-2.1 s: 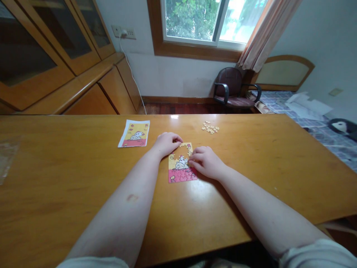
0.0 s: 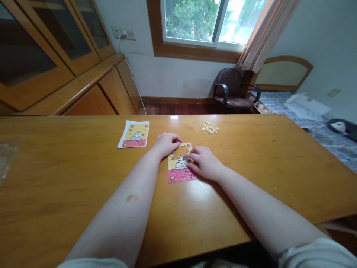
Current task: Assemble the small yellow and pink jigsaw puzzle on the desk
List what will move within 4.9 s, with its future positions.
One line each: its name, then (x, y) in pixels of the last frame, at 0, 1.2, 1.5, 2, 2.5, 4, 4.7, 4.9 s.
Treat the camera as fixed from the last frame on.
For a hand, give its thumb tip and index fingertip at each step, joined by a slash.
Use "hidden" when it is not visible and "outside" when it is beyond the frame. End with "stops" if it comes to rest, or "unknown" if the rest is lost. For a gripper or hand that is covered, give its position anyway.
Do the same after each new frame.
right hand: (187, 165)/(184, 158) (213, 134)/(212, 126) (212, 137)/(208, 137) (214, 137)/(210, 138) (215, 135)/(209, 134) (211, 132)/(212, 129) (205, 135)/(202, 132) (209, 132)/(205, 131)

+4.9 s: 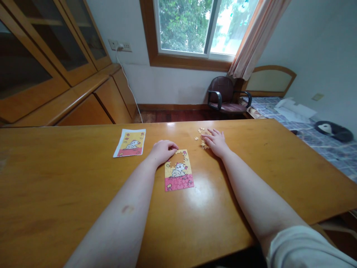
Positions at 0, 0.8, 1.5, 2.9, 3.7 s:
bunch of loose yellow puzzle pieces: (202, 138) (203, 138) (205, 143) (199, 149) (195, 145)
right hand: (204, 138)/(201, 137) (194, 129)/(192, 128) (197, 166)/(193, 153) unknown

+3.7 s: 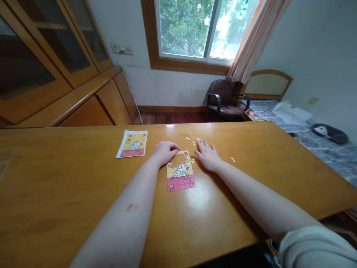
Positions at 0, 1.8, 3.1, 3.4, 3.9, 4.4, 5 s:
yellow puzzle piece: (207, 166) (207, 166) (206, 167) (206, 170) (201, 179) (180, 172) (177, 170)
right hand: (194, 149)/(197, 140) (201, 152)/(203, 147) (210, 168)/(209, 167) (210, 171)/(209, 170) (204, 180)/(202, 179) (182, 172)/(179, 171) (181, 180)/(178, 176)

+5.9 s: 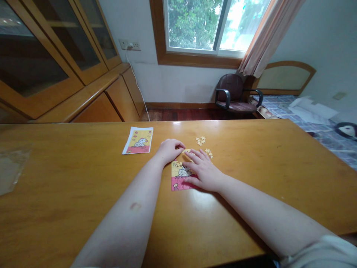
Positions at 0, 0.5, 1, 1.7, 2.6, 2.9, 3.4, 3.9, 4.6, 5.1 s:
right hand: (183, 183)/(182, 165) (183, 182)/(182, 165) (183, 183)/(180, 164) (182, 186)/(178, 164) (201, 155)/(198, 151) (209, 151)/(207, 149) (210, 153)/(210, 155) (210, 154)/(211, 154) (211, 155)/(211, 155) (207, 157)/(206, 157)

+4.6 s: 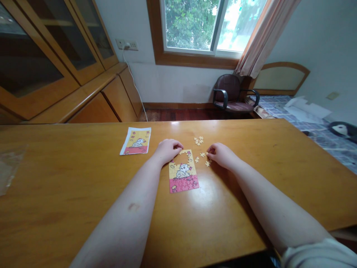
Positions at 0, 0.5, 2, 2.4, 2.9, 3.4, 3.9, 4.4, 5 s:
yellow puzzle piece: (207, 153) (202, 154) (188, 171) (186, 161) (185, 159) (185, 159) (184, 160) (186, 161) (188, 162)
right hand: (209, 155)/(209, 154) (205, 157)/(204, 157) (190, 170)/(191, 172) (189, 170)/(187, 168) (189, 168)/(186, 162) (187, 170)/(186, 163) (187, 170)/(185, 161) (188, 172)/(187, 163) (207, 150)/(206, 149)

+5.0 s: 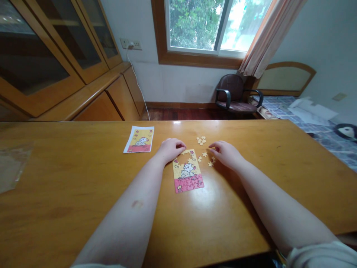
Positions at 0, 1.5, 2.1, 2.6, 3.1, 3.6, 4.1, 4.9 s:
yellow puzzle piece: (210, 164) (210, 164) (211, 164) (210, 165) (208, 165) (207, 167) (184, 166) (187, 165)
right hand: (210, 149)/(209, 148) (216, 163)/(212, 160) (215, 163)/(214, 160) (217, 164)/(215, 163) (217, 166)/(214, 166) (211, 167)/(210, 167) (189, 171)/(184, 168) (189, 173)/(189, 169)

